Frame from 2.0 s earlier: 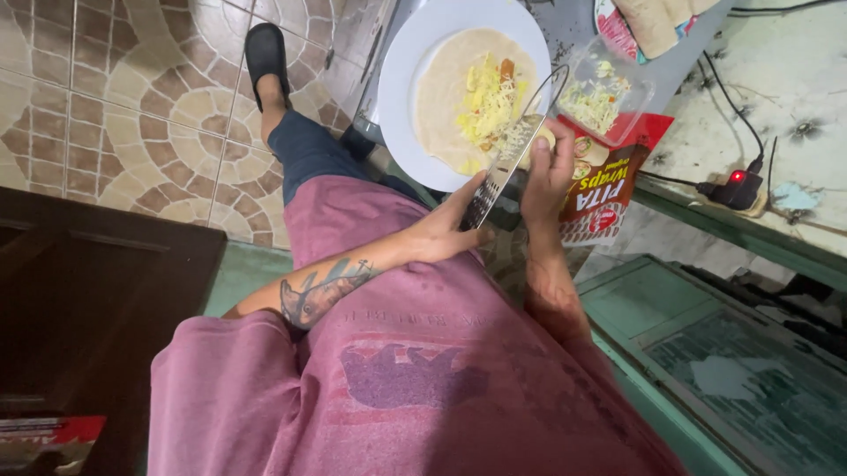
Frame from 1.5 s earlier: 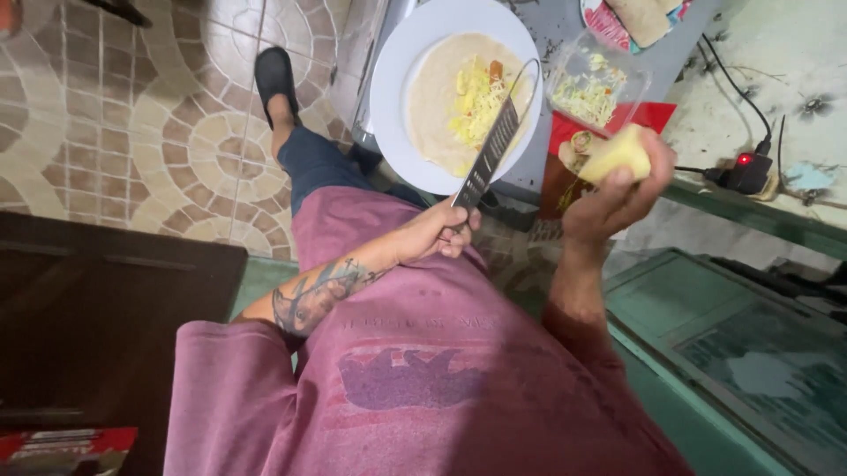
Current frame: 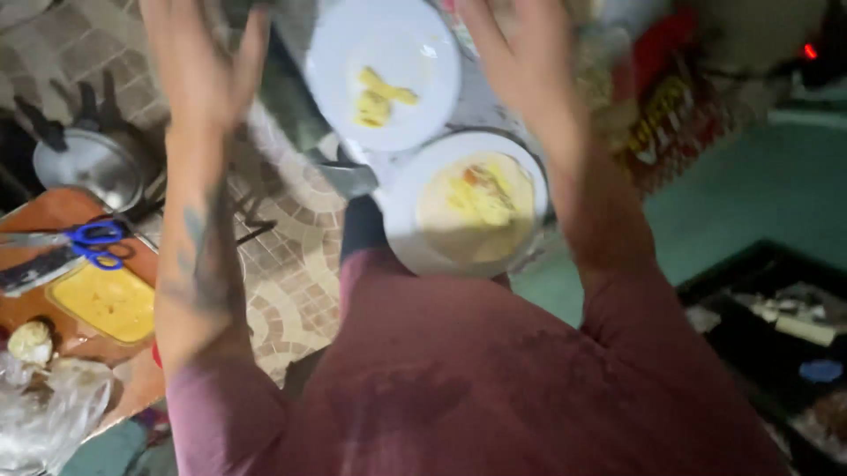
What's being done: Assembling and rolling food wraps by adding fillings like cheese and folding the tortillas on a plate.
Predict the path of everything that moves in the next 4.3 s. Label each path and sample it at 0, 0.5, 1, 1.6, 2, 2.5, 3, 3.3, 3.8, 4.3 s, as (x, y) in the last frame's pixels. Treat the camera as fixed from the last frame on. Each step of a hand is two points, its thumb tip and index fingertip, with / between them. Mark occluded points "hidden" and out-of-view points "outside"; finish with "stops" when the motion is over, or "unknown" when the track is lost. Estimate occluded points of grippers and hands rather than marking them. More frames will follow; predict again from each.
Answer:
left hand: (276, 14)/outside (520, 186)/(538, 193) (512, 187)/(529, 192) (517, 198)/(541, 196) (520, 192)/(536, 205) (514, 198)/(541, 203) (525, 190)/(551, 207) (517, 212)/(529, 228) (516, 205)/(530, 217) (514, 168)/(546, 178)
right hand: (513, 42)/(508, 25) (538, 222)/(543, 213) (527, 225)/(527, 219) (537, 234)/(542, 224) (520, 242)/(521, 236) (516, 240)/(521, 229) (515, 241)/(535, 230) (511, 244)/(518, 229) (524, 240)/(527, 225) (510, 231)/(526, 212)

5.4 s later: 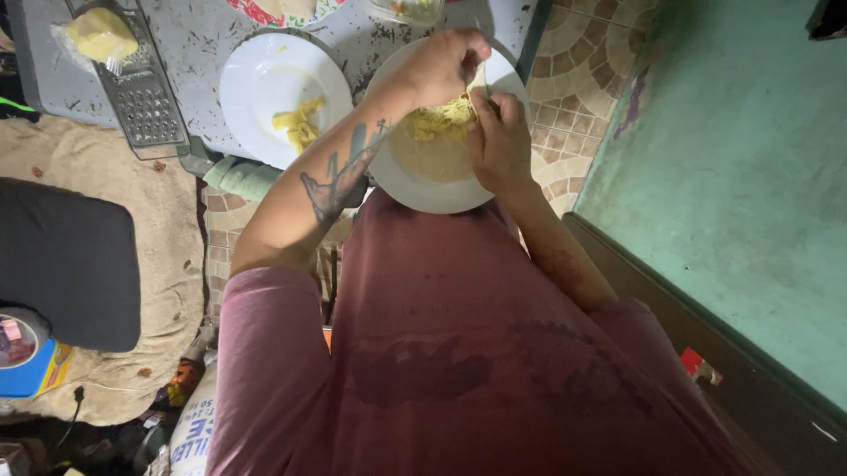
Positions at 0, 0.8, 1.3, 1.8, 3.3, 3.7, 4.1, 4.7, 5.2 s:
tortilla wrap with egg and cheese: (437, 127) (443, 143) (452, 147) (443, 134) (449, 150) (452, 149) (454, 149) (452, 152) (456, 156)
left hand: (472, 66)/(489, 57) (473, 101)/(482, 105) (460, 114)/(470, 114) (444, 124)/(449, 103) (456, 135)/(456, 99) (453, 133)/(453, 106) (450, 133)/(456, 118) (454, 131)/(449, 105) (445, 136)/(445, 131)
right hand: (475, 122)/(475, 91) (481, 130)/(479, 106) (480, 116)/(483, 93) (464, 127)/(462, 100) (481, 136)/(482, 134) (476, 126)/(469, 125) (468, 129)/(469, 106) (464, 133)/(456, 113) (467, 140)/(464, 128)

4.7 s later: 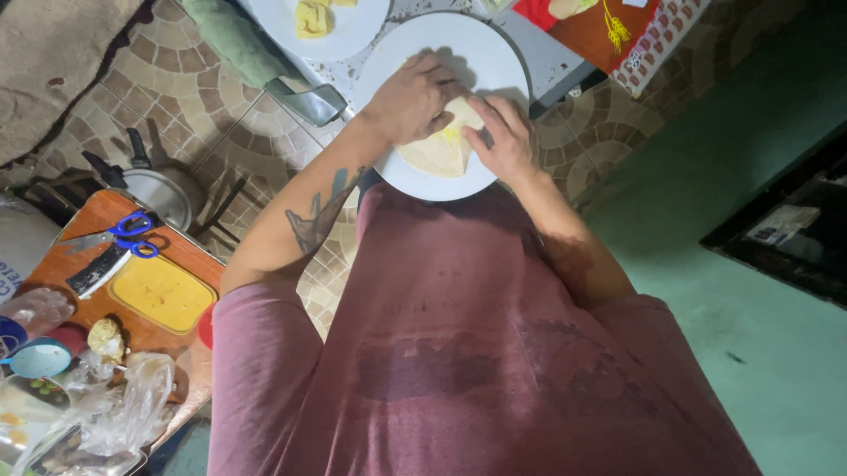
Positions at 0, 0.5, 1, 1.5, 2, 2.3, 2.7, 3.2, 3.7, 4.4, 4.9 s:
left hand: (453, 120)/(464, 94) (445, 118)/(448, 112) (450, 126)/(458, 106) (457, 130)/(452, 121) (455, 136)/(446, 121) (438, 127)/(438, 118) (438, 135)/(435, 122) (422, 127)/(432, 109) (434, 138)/(427, 124) (459, 134)/(458, 132) (455, 150)/(450, 147)
right hand: (464, 123)/(470, 100) (465, 129)/(470, 116) (465, 157)/(472, 144) (471, 169)/(465, 151) (471, 130)/(471, 111) (473, 130)/(469, 116) (470, 131)/(471, 118) (469, 130)/(470, 117) (476, 128)/(468, 122) (471, 142)/(469, 129) (470, 147)/(465, 140)

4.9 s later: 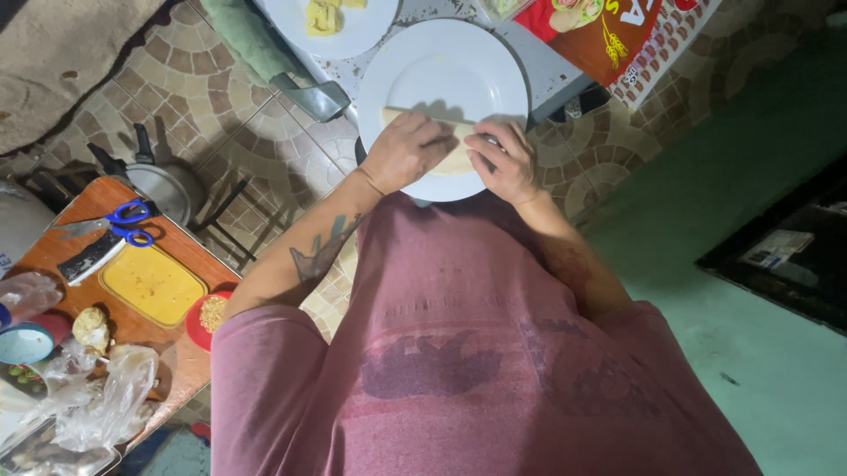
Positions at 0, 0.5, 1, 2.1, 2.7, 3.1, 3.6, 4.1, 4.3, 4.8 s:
tortilla wrap with egg and cheese: (447, 143) (449, 144) (448, 149) (493, 70) (430, 40) (343, 66) (343, 175) (383, 182) (376, 189) (376, 170)
tortilla wrap with sausage: hidden hidden hidden hidden outside outside outside outside outside (445, 136)
left hand: (452, 148)/(448, 145) (455, 149)/(452, 119) (450, 162)/(449, 134) (448, 91)/(491, 90) (438, 47)/(445, 51) (371, 56)/(368, 41) (356, 163)/(348, 142) (395, 173)/(385, 153) (384, 178)/(376, 155) (391, 165)/(379, 136)
right hand: (467, 146)/(462, 138) (473, 166)/(477, 156) (480, 156)/(485, 145) (502, 122)/(489, 121) (449, 97)/(445, 69) (428, 76)/(416, 36) outside outside outside (444, 155)/(432, 129)

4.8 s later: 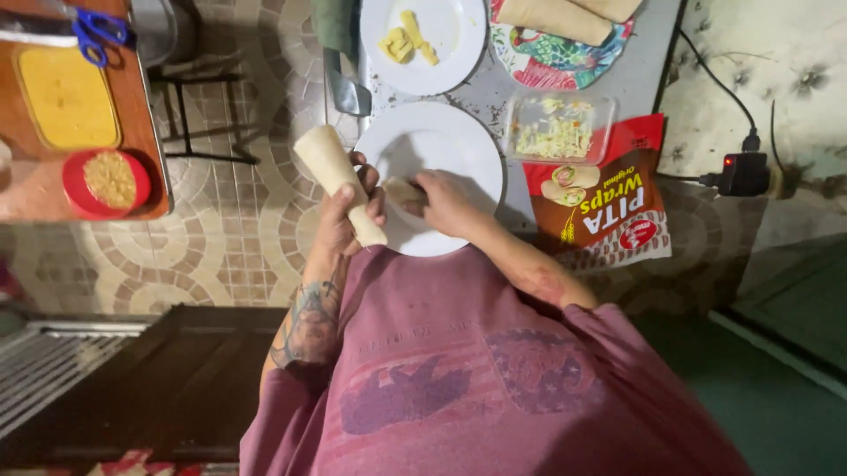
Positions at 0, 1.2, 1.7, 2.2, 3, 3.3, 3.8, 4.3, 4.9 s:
tortilla wrap with egg and cheese: (339, 182) (444, 94) (404, 85) (404, 43) (639, 109) (635, 181) (623, 218) (610, 225) (523, 42)
tortilla wrap with sausage: (413, 196) (435, 199) stops
rolled tortilla wrap: (556, 19) (556, 19) (556, 9) (538, 29) (555, 34) (568, 36) (578, 22) (577, 17) (584, 21)
left hand: (352, 189)/(362, 160) (467, 116)/(469, 107) (414, 110)/(412, 97) (400, 71)/(393, 50) (527, 54)/(532, 24) (550, 55)/(563, 14) (558, 24)/(561, 10) (545, 11)/outside (346, 223)/(329, 201)
right hand: (400, 208)/(408, 183) (466, 144)/(473, 116) (541, 38)/outside (529, 49)/(542, 14) (626, 114)/(642, 94) (621, 184)/(637, 165) (610, 222)/(628, 199) (600, 227)/(613, 205) (526, 68)/(518, 27)

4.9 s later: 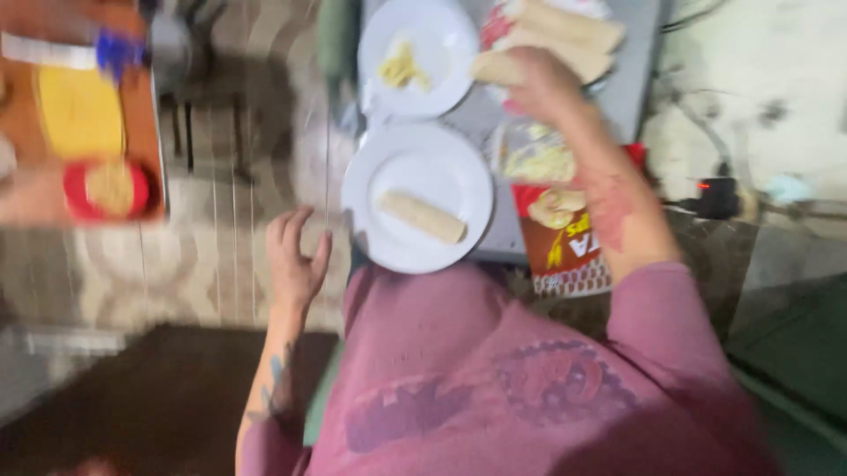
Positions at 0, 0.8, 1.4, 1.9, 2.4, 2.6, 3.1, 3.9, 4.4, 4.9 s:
tortilla wrap with sausage: (423, 217) (421, 195) (431, 195) (418, 189) (418, 189) (415, 189) (408, 185) (415, 194) (418, 197) (401, 184)
left hand: (328, 227)/(312, 204) (398, 215)/(415, 192) (420, 238)/(418, 191) (388, 207)/(396, 185) (387, 216)/(383, 173) (386, 217)/(380, 189) (402, 220)/(396, 218) (395, 236)/(393, 227) (388, 226)/(388, 205) outside
right hand: (512, 92)/(506, 55) (497, 206)/(508, 179) (429, 198)/(435, 190) (426, 190)/(438, 180) (421, 213)/(452, 192) (429, 214)/(453, 194) (432, 211)/(437, 176) (468, 220)/(467, 216) (478, 166)/(474, 156) outside

